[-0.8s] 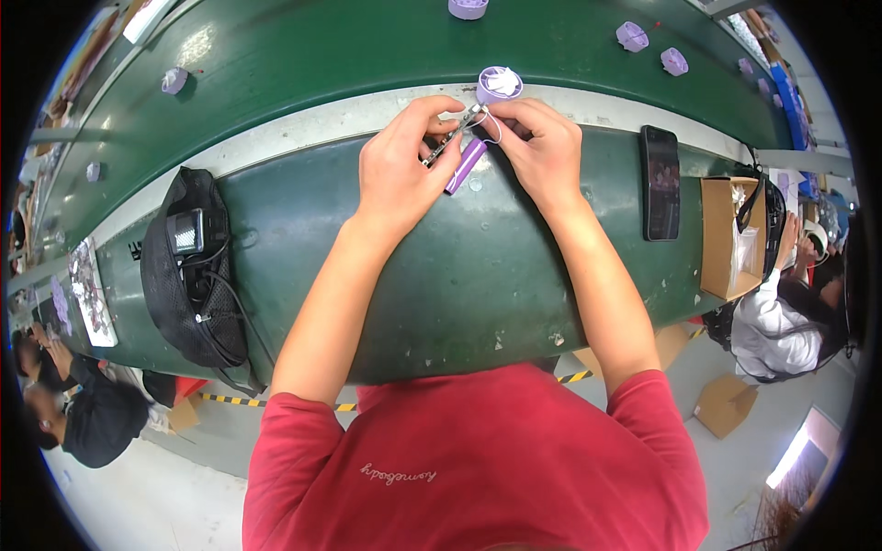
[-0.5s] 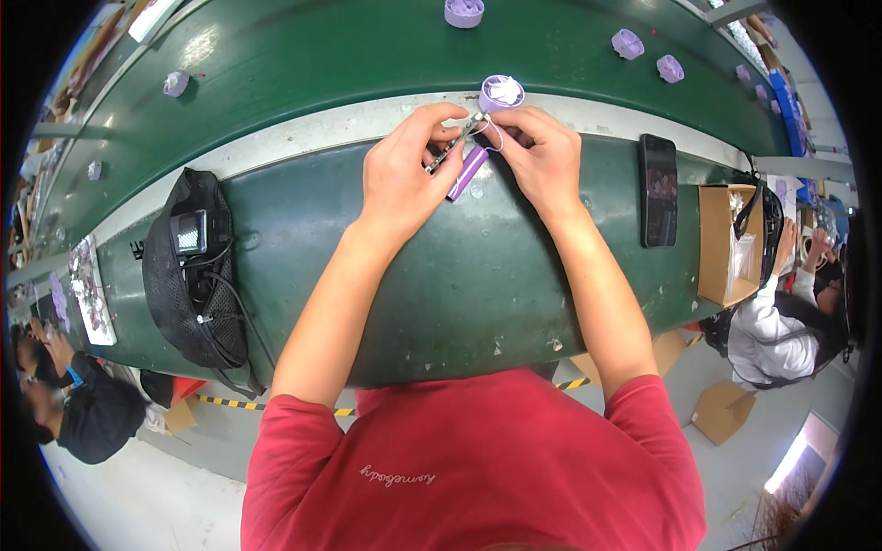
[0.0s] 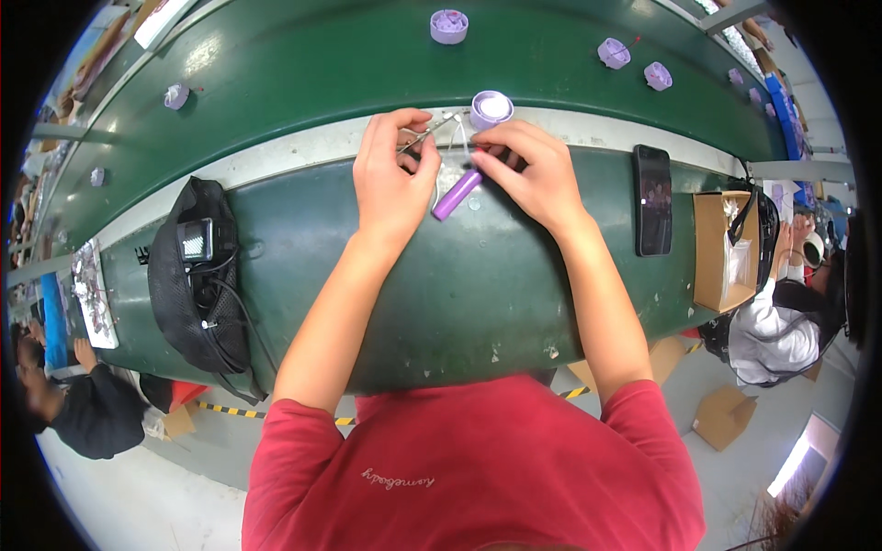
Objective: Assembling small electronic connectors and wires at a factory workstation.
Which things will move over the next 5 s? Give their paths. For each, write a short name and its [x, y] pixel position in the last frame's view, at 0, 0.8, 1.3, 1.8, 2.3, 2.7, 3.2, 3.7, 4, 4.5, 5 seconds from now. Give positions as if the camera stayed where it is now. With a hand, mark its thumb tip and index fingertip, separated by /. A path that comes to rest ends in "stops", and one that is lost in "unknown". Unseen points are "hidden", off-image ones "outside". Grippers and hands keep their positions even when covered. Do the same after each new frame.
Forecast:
purple round plastic housing with white insert and wire: [491, 110] [432, 21] [513, 58] [490, 94] [491, 97] [518, 109] [515, 100] [493, 106] stops
small circuit board with wired purple battery: [444, 158] [468, 170] [471, 167] [463, 172] [457, 184] [448, 182] [449, 178] [452, 175] stops
left hand: [434, 140]/[426, 116] [470, 148]/[462, 133] [473, 148]/[467, 135] [464, 153]/[457, 139] [459, 168]/[454, 155] [449, 160]/[442, 148] [448, 154]/[438, 142] [453, 149]/[442, 134] stops
right hand: [479, 153]/[486, 141] [481, 71]/[451, 40] [506, 67]/[519, 50] [527, 114]/[520, 82] [504, 117]/[511, 100] [542, 119]/[547, 108] [497, 140]/[504, 135] [479, 143]/[487, 132] stops

